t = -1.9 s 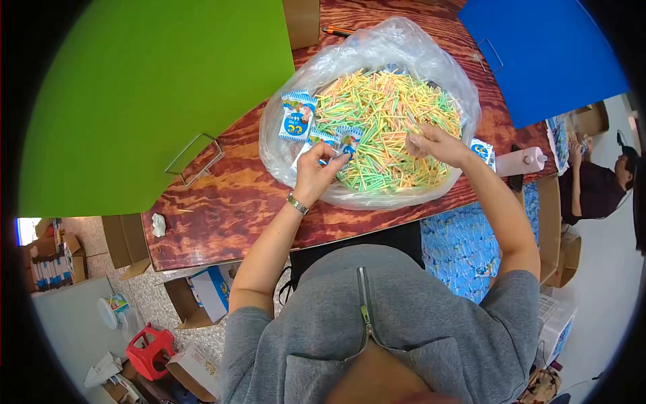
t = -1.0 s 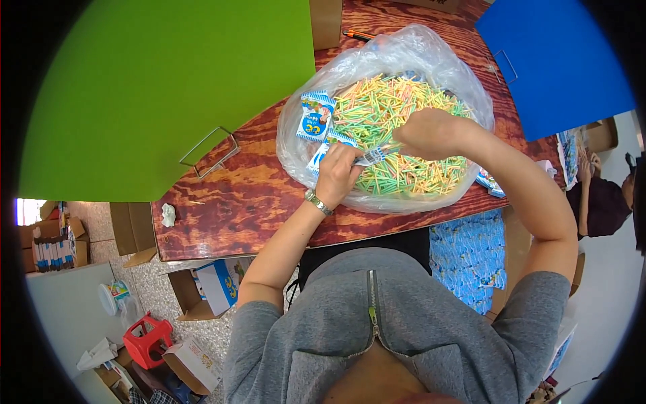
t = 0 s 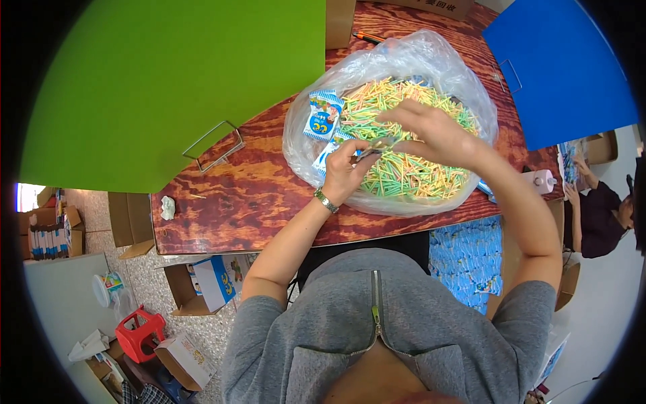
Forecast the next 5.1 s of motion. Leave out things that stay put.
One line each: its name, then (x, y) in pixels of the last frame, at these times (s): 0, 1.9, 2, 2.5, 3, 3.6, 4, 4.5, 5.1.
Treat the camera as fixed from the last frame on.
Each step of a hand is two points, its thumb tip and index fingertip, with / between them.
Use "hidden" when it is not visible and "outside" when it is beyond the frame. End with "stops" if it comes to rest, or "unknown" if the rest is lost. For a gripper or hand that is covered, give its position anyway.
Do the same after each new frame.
blue and white candy packet: (373, 149) (319, 123) (319, 123) (319, 123) (319, 123) (319, 123) (319, 123) (319, 123) hidden
blue and white candy packet: (327, 157) (369, 153) (370, 151) (366, 139) (364, 145) (364, 151) (364, 152) (366, 144) (327, 128)
bunch of pastel candy sticks: hidden hidden hidden hidden hidden (419, 140) (392, 138) (375, 136) hidden
left hand: (375, 159)/(368, 147) (362, 151)/(355, 159) (363, 151)/(355, 159) (361, 151)/(351, 154) (361, 157)/(349, 160) (361, 163)/(351, 160) (362, 160)/(353, 154) (364, 158)/(357, 150) (318, 136)/(315, 143)
right hand: (399, 140)/(390, 124) (372, 138)/(373, 136) (374, 138)/(375, 135) (395, 148)/(391, 142) (392, 179)/(399, 170) (415, 147)/(408, 141) (405, 149)/(411, 141) (400, 149)/(393, 125) (366, 145)/(367, 132)

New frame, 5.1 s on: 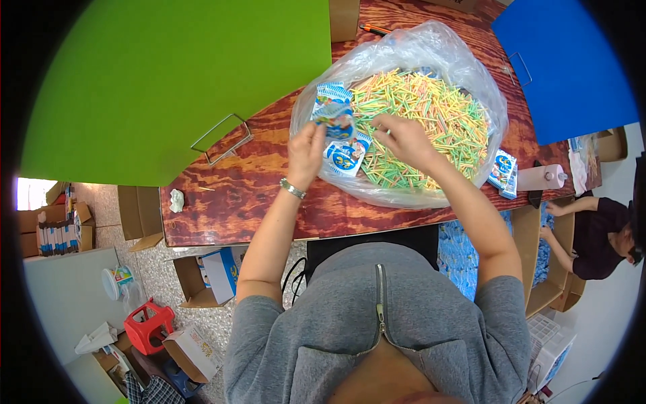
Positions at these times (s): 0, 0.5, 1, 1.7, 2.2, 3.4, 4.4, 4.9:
blue and white candy packet: (334, 121) (323, 118) stops
blue and white candy packet: (346, 156) (349, 151) (376, 143) (365, 136) (364, 135) (415, 120) (385, 137) (369, 135)
bunch of pastel candy sticks: hidden hidden hidden hidden hidden (414, 158) (401, 128) hidden
left hand: (325, 129)/(322, 136) (317, 115)/(308, 108) (367, 153)/(359, 158) (364, 149)/(352, 154) (360, 149)/(352, 153) (408, 127)/(409, 131) (375, 142)/(372, 135) (370, 142)/(368, 134)
right hand: (373, 138)/(375, 125) (367, 140)/(369, 136) (385, 133)/(386, 125) (405, 146)/(397, 135) (403, 143)/(404, 138) (406, 153)/(405, 156) (417, 140)/(427, 127) (386, 130)/(377, 117)

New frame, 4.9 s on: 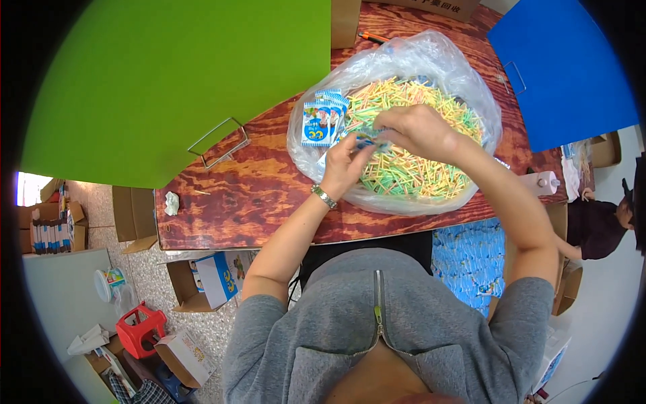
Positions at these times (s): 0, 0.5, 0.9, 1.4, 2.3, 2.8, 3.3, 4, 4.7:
blue and white candy packet: (367, 141) (310, 126) stops
blue and white candy packet: (340, 157) (340, 157) (351, 150) (370, 135) (361, 138) (377, 143) (368, 141) (375, 143) (386, 142)
bunch of pastel candy sticks: hidden hidden hidden hidden (409, 138) (419, 131) (398, 127) (398, 133) (401, 134)
left hand: (367, 148)/(366, 140) (309, 130)/(304, 127) (335, 140)/(318, 117) (369, 150)/(355, 154) (363, 152)/(347, 159) (372, 156)/(359, 154) (371, 154)/(357, 153) (371, 155)/(361, 150) (381, 151)/(373, 147)
right hand: (384, 137)/(375, 124) (355, 151)/(364, 138) (370, 144)/(370, 141) (399, 142)/(396, 130) (413, 152)/(418, 146) (420, 140)/(419, 144) (411, 136)/(413, 128) (410, 142)/(421, 140) (419, 142)/(419, 129)

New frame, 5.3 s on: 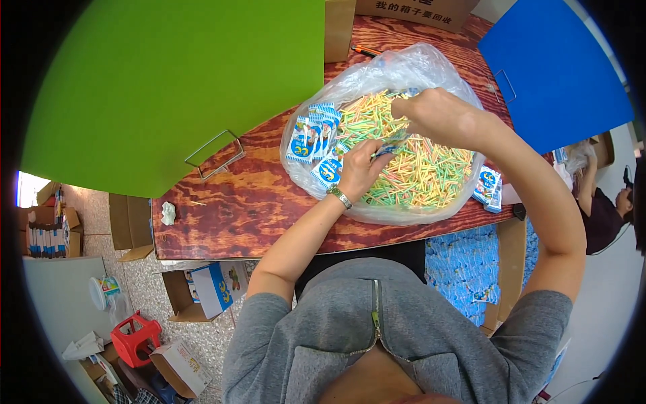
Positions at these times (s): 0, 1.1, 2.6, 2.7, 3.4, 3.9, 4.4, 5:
blue and white candy packet: (389, 146) (356, 172) (304, 146) stops
blue and white candy packet: (330, 169) (330, 169) (330, 169) (341, 161) (364, 151) (355, 154) (355, 153) (361, 159)
left hand: (391, 156)/(382, 149) (368, 176)/(363, 167) (303, 127)/(299, 116) (319, 135)/(311, 119) (356, 162)/(344, 167) (352, 166)/(342, 171) (353, 167)/(343, 172) (362, 173)/(349, 170)
right hand: (414, 128)/(409, 116) (402, 178)/(388, 167) (360, 152)/(359, 145) (364, 151)/(364, 145) (395, 158)/(391, 151) (385, 178)/(384, 174) (408, 169)/(416, 165) (407, 163)/(415, 155)

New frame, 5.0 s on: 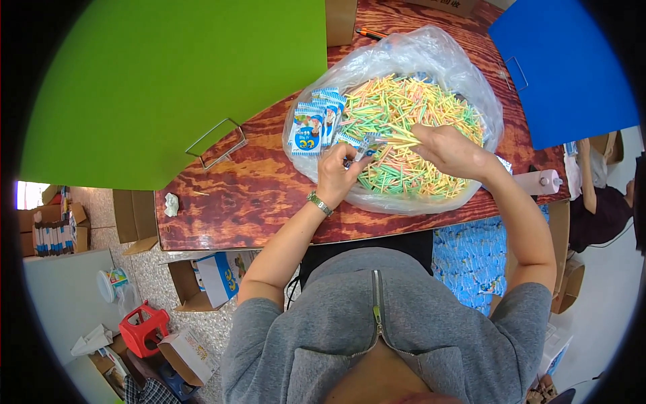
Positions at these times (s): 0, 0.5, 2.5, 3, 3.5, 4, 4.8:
blue and white candy packet: (364, 148) (350, 139) (370, 153) (372, 151) (352, 142) (304, 132) (310, 135)
left hand: (367, 160)/(354, 157) (359, 146)/(360, 132) (374, 160)/(363, 143) (380, 159)/(370, 142) (345, 147)/(346, 138) (297, 135)/(297, 137) (341, 162)/(337, 150)
right hand: (415, 151)/(423, 143) (405, 155)/(408, 165) (413, 154)/(422, 142) (410, 146)/(395, 112) (376, 140)/(362, 109) (351, 148)/(363, 134) (359, 145)/(363, 139)

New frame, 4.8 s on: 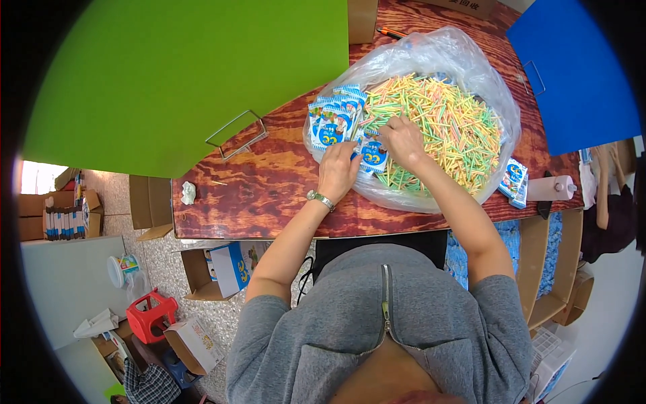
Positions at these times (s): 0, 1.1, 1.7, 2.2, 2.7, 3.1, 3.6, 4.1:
blue and white candy packet: (371, 154) (400, 152) (385, 142) (381, 141) (388, 133) (427, 133) (377, 122) (358, 127)
left hand: (360, 157)/(356, 145) (393, 166)/(379, 167) (383, 157)/(374, 158) (381, 156)/(371, 159) (390, 143)/(385, 142) (423, 140)/(425, 138) (375, 125)/(374, 125) (364, 132)/(363, 134)
right hand: (378, 141)/(382, 135) (401, 149)/(403, 144) (418, 168)/(418, 163) (415, 172)/(416, 166) (423, 161)/(426, 157) (421, 161)/(416, 165) (412, 161)/(412, 153) (399, 167)/(400, 164)

